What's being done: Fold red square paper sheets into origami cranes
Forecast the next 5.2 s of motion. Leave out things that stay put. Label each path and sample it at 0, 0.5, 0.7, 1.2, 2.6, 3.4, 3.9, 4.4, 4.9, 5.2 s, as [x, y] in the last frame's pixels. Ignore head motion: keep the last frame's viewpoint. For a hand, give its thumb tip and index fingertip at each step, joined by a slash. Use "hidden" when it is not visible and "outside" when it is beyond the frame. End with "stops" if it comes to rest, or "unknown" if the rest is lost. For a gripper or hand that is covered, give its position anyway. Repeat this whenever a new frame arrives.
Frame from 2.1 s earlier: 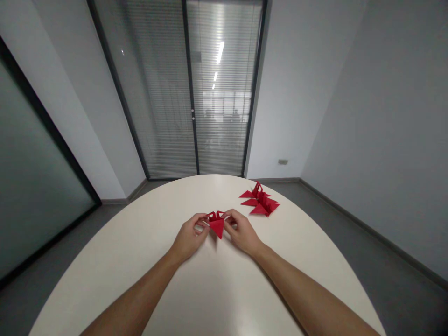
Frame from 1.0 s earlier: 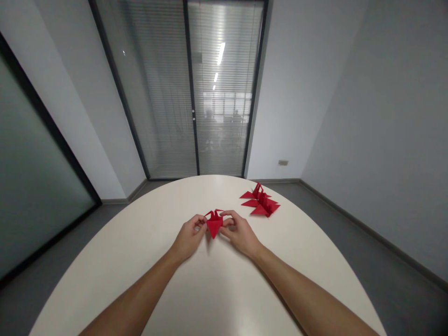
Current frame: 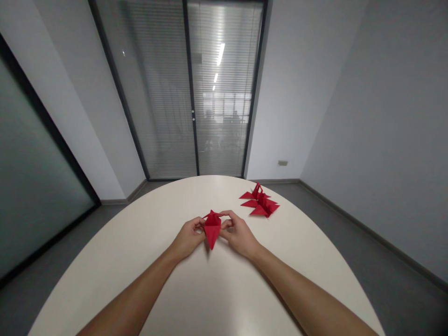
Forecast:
red origami paper crane: [212, 228] [216, 227] [215, 228] [214, 229] [214, 226] [263, 196] [286, 218] [279, 224] stops
left hand: [213, 233]/[211, 228] [213, 231]/[209, 234] [212, 232]/[209, 236] [212, 233]/[208, 236] [212, 235]/[212, 232] [211, 235]/[212, 234] [211, 236]/[212, 237] stops
right hand: [215, 231]/[217, 217] [217, 230]/[220, 220] [216, 233]/[221, 222] [216, 238]/[220, 227] [213, 237]/[218, 220] [260, 203]/[269, 194] [281, 223]/[293, 211] [275, 229]/[288, 215] [278, 228]/[283, 226] [276, 228]/[280, 225]

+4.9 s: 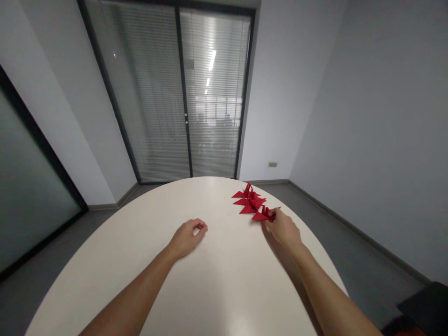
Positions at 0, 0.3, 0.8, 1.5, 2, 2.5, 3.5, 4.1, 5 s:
red origami paper crane: [265, 215] [264, 214] [262, 215] [262, 215] [263, 214] [260, 215] [256, 215] stops
right hand: [265, 219]/[269, 217] [263, 218]/[267, 216] [264, 220]/[266, 219] [265, 220]/[268, 218] [263, 218]/[269, 217] [262, 219]/[268, 215] [259, 221]/[264, 221] [256, 205]/[264, 203] [260, 203]/[262, 206]

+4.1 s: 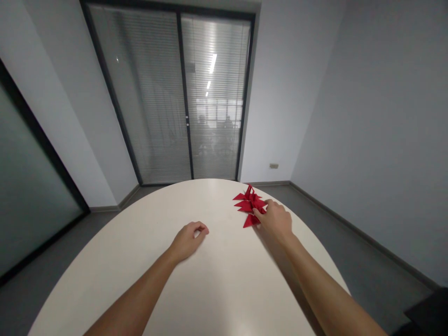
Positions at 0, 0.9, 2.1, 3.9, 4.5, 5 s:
red origami paper crane: [255, 217] [255, 216] [261, 214] hidden [209, 219] [204, 216]
left hand: [207, 230]/[208, 234] [206, 229]/[208, 233] [203, 230]/[202, 217] [204, 230]/[203, 219] [203, 224]/[207, 218] [198, 216]/[201, 212]
right hand: [256, 208]/[265, 206] [261, 205]/[263, 209] [211, 227]/[213, 214] unknown

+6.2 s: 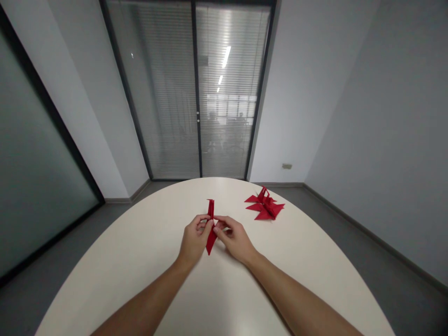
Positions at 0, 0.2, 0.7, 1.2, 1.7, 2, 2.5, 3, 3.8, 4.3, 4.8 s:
red origami paper crane: [211, 227] [213, 227] [213, 222] [213, 229] [211, 224] [212, 225] [214, 227] [217, 230] [218, 236] [218, 230] [217, 230]
right hand: [215, 228]/[211, 219] [216, 226]/[215, 218] [216, 227]/[215, 227] [217, 228]/[215, 226] [215, 238]/[215, 232] [221, 233]/[215, 222] [220, 224]/[220, 221] [218, 228]/[220, 222] [225, 225]/[223, 222] stops

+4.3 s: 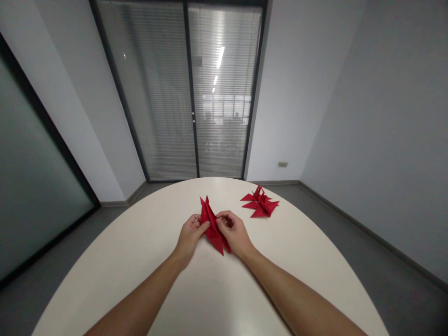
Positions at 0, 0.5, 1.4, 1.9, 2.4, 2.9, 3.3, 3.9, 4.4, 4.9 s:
left hand: [211, 222]/[206, 219] [208, 221]/[204, 219] [211, 224]/[208, 220] [210, 226]/[210, 219] [211, 224]/[210, 218] [210, 225]/[210, 218] [207, 219]/[207, 215] [202, 216]/[205, 215] stops
right hand: [217, 221]/[216, 218] [219, 221]/[218, 219] [218, 220]/[218, 222] [216, 223]/[215, 224] [217, 223]/[215, 224] [219, 219]/[217, 220] [225, 213]/[225, 215] [230, 209]/[228, 209] [230, 216]/[229, 204] [229, 214]/[227, 207]

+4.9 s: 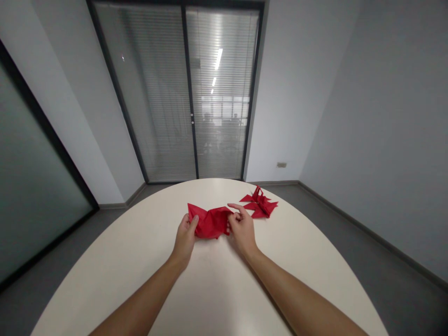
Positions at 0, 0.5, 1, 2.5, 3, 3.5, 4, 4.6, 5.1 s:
red origami paper crane: [210, 222] [207, 218] [206, 220] [208, 222] [214, 221] [212, 228] [208, 233] [201, 234] [203, 233]
left hand: [200, 215]/[200, 215] [203, 216]/[201, 214] [200, 213]/[197, 212] [202, 223]/[204, 214] [179, 225]/[199, 227] [194, 212]/[195, 216] [201, 216]/[206, 214] [194, 214]/[190, 206] [191, 213]/[188, 204]
right hand: [229, 214]/[228, 207] [220, 216]/[221, 212] [221, 220]/[222, 218] [221, 214]/[226, 213] [230, 206]/[227, 208] [223, 214]/[223, 209] [225, 215]/[221, 216] [224, 220]/[218, 218] [226, 221]/[223, 218]

